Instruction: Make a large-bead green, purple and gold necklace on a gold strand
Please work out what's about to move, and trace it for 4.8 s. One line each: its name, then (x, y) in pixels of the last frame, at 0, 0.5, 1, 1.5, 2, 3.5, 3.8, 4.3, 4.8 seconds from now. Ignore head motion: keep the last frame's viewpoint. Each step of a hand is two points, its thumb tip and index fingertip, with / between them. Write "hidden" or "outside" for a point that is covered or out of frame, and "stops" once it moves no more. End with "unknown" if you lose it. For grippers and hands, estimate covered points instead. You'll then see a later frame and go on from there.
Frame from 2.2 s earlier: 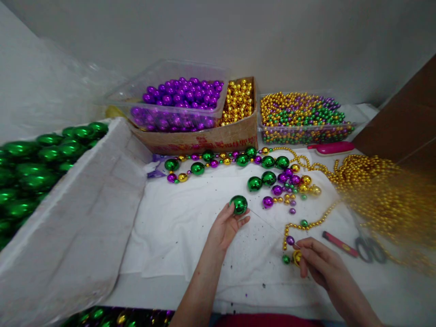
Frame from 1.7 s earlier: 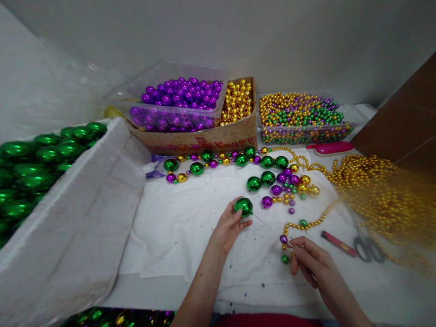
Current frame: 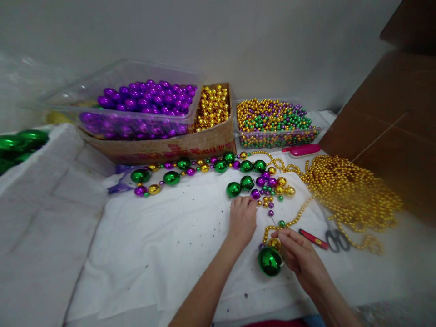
large green bead: (270, 261) (274, 271) (272, 275) (270, 274) (271, 276) (271, 279) (271, 279) (269, 281) (266, 282)
medium purple bead: (241, 214) (241, 214) (241, 214) (241, 214) (233, 208) (226, 214) (216, 220) (205, 229) (211, 226)
small gold bead: hidden (238, 203) (227, 208) (245, 218) (254, 220) (249, 224) (255, 233) (260, 240) (267, 247)
long beading needle: (272, 219) (260, 209) (253, 236) (252, 227) (261, 231) (254, 231) (251, 229) (252, 232) (253, 234)
gold necklace strand with beads: (285, 225) (283, 228) (279, 229) (279, 230) (280, 229) (279, 231) stops
left hand: (258, 209)/(263, 206) (237, 203)/(238, 198) (226, 208)/(228, 203) (239, 213)/(241, 208) (235, 206)/(236, 205) (232, 213)/(234, 205) (230, 215)/(231, 208) (232, 223)/(230, 212) (231, 218)/(230, 212)
right hand: (280, 234)/(272, 238) (278, 240)/(269, 234) (274, 259)/(265, 252) (269, 250)/(262, 249) (279, 251)/(272, 252) (275, 252)/(269, 250) (274, 253)/(269, 249) unknown

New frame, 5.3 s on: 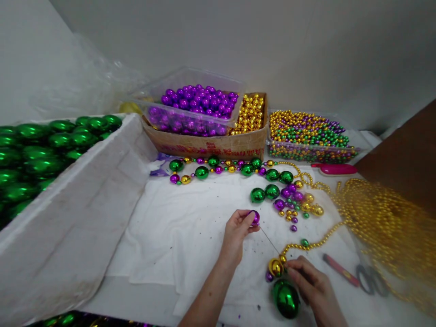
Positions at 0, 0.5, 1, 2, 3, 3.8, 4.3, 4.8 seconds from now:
large green bead: (286, 298) (286, 299) (287, 297) hidden (283, 232) (294, 240) stops
medium purple bead: (254, 218) (255, 219) (233, 208) (220, 204) (230, 214) (231, 215) stops
long beading needle: (270, 242) (272, 243) (272, 233) (243, 210) (255, 222) (252, 229) (249, 222) (247, 220)
gold necklace strand with beads: (305, 248) (305, 247) (305, 248) (282, 258) (318, 245) (312, 248) stops
left hand: (255, 214)/(253, 214) (253, 217)/(255, 215) (233, 208)/(237, 205) (213, 201)/(225, 197) (225, 210)/(233, 212) (227, 211)/(234, 213) (230, 212)/(236, 214) (230, 213)/(236, 214)
right hand: (289, 268)/(285, 272) (290, 271)/(284, 274) (288, 264)/(284, 269) (261, 218)/(261, 226) (281, 247)/(285, 261) (269, 247)/(261, 253) (256, 226)/(251, 230) (253, 226)/(250, 230)

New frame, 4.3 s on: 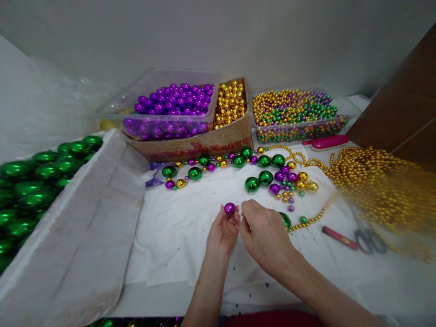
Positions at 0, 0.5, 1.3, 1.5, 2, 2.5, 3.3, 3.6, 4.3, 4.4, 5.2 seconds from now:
large green bead: (285, 221) (285, 221) (285, 221) (285, 221) (285, 221) (284, 227) (282, 236) (261, 266) (247, 249) (251, 255) (251, 255)
medium purple bead: (230, 210) (229, 210) (234, 212) (232, 213) (238, 236) (254, 228) (263, 249) (239, 268) hidden hidden (240, 231)
small gold bead: hidden hidden hidden hidden hidden hidden (273, 245) (244, 276) hidden hidden hidden
long beading needle: (238, 213) (236, 212) (224, 206) (222, 208) (202, 199) (240, 173) hidden hidden hidden hidden hidden
gold necklace strand with beads: (303, 225) (303, 225) (303, 225) (303, 225) (303, 225) (277, 233) (316, 203) (312, 226) (299, 225) stops
left hand: (226, 206)/(232, 207) (226, 208)/(231, 207) (226, 205)/(234, 205) (223, 204)/(231, 201) (213, 207)/(224, 203) (251, 220)/(253, 209) (261, 235)/(259, 243) (253, 251)/(255, 255) (247, 220)/(248, 223) (252, 224)/(254, 221) (297, 191)/(303, 191)
right hand: (246, 216)/(242, 220) (243, 216)/(240, 221) (242, 217)/(239, 217) (250, 211)/(247, 201) (232, 222)/(227, 225) (246, 184)/(248, 189) (379, 201)/(384, 206) (361, 200)/(367, 207) (402, 205)/(410, 207) (384, 207)/(388, 209) (323, 215)/(317, 212)

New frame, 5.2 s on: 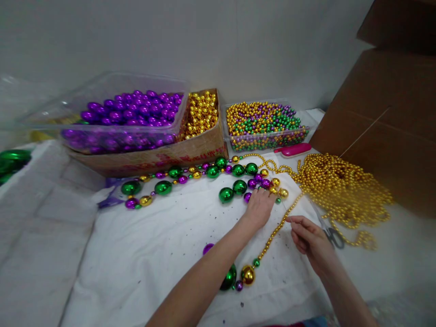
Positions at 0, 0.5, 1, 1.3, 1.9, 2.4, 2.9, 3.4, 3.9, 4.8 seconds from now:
small green bead: hidden (235, 203) (231, 206) (234, 208) (277, 231) (291, 229) (298, 228) (270, 244) (267, 249) (264, 251)
medium gold bead: (274, 190) (274, 190) (274, 190) (274, 190) (274, 190) (274, 190) (273, 191) (227, 201) (219, 211) (221, 214)
long beading needle: hidden (260, 229) (253, 231) (253, 232) (270, 219) (283, 215) (293, 215) (258, 231) (253, 237) (250, 239)
left hand: (269, 200)/(275, 199) (233, 201)/(238, 200) (229, 206)/(233, 204) (233, 208)/(236, 206) (246, 207)/(251, 206) (259, 188)/(262, 191) (275, 198)/(278, 190) (221, 200)/(228, 199) (213, 206)/(225, 204) (213, 205)/(229, 207)
right hand: (291, 223)/(287, 221) (278, 244)/(273, 246) (277, 252)/(271, 252) (274, 252)/(270, 253) (283, 240)/(281, 242) (295, 237)/(293, 240) (302, 235)/(300, 239) (277, 249)/(274, 254) (272, 255)/(270, 260) (269, 258)/(266, 263)

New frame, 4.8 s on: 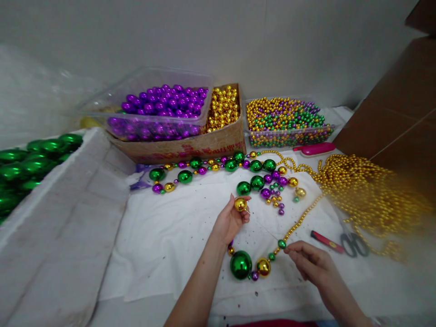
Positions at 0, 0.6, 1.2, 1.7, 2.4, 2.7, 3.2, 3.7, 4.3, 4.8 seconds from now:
small green bead: (282, 244) (274, 241) (260, 240) (262, 242) (262, 240) (262, 239) (261, 238) hidden hidden hidden
medium gold bead: (240, 204) (242, 206) (238, 206) (234, 205) (230, 201) (221, 195) (227, 204) (229, 208) (232, 209) (233, 205)
long beading needle: (268, 231) (263, 229) (252, 227) (249, 225) (246, 221) (246, 216) (248, 211) (241, 216) (241, 211) (222, 198)
left hand: (233, 195)/(249, 198) (234, 196)/(250, 200) (237, 204)/(242, 200) (233, 199)/(237, 203) (233, 202)/(230, 194) (225, 196)/(221, 187) (222, 201)/(230, 202) (223, 202)/(233, 204) (225, 203)/(236, 206) (225, 196)/(231, 194)
right hand: (289, 251)/(283, 256) (281, 249)/(277, 254) (269, 253)/(262, 235) (265, 247)/(261, 243) (254, 234)/(254, 238) (261, 233)/(259, 237) (269, 220)/(264, 215) (256, 234)/(242, 224) (247, 225)/(235, 219) (249, 216)/(246, 205)

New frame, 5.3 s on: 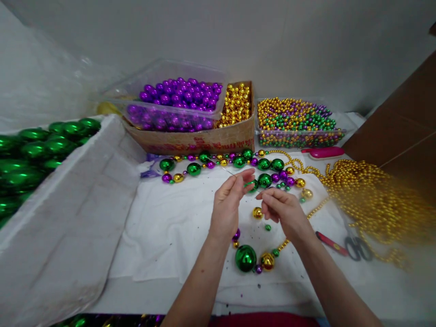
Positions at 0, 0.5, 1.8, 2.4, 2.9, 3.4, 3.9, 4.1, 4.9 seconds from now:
small green bead: (268, 228) (267, 224) hidden (248, 219) stops
medium gold bead: (258, 213) (276, 225) (260, 218) stops
small purple bead: (287, 210) (287, 210) (287, 210) (287, 210) (287, 210) (287, 210) (276, 206) (271, 204) (252, 197)
long beading needle: (235, 176) hidden hidden (301, 209) (299, 207) (302, 208) (304, 208) (303, 208) (280, 223)
left hand: (246, 179)/(251, 173) (253, 231)/(257, 229) (262, 226)/(264, 208) (265, 192)/(266, 194) (265, 192)/(266, 196) (268, 198)/(269, 200) (286, 212)/(292, 214) (286, 212)/(292, 213) (252, 196)/(255, 193)
right hand: (263, 194)/(257, 198) (377, 171)/(375, 171) (336, 211)/(328, 207) (307, 231)/(308, 233) (308, 233)/(307, 234) (311, 234)/(309, 235) (312, 233)/(310, 234) (312, 233)/(310, 234) (301, 246)/(294, 242)

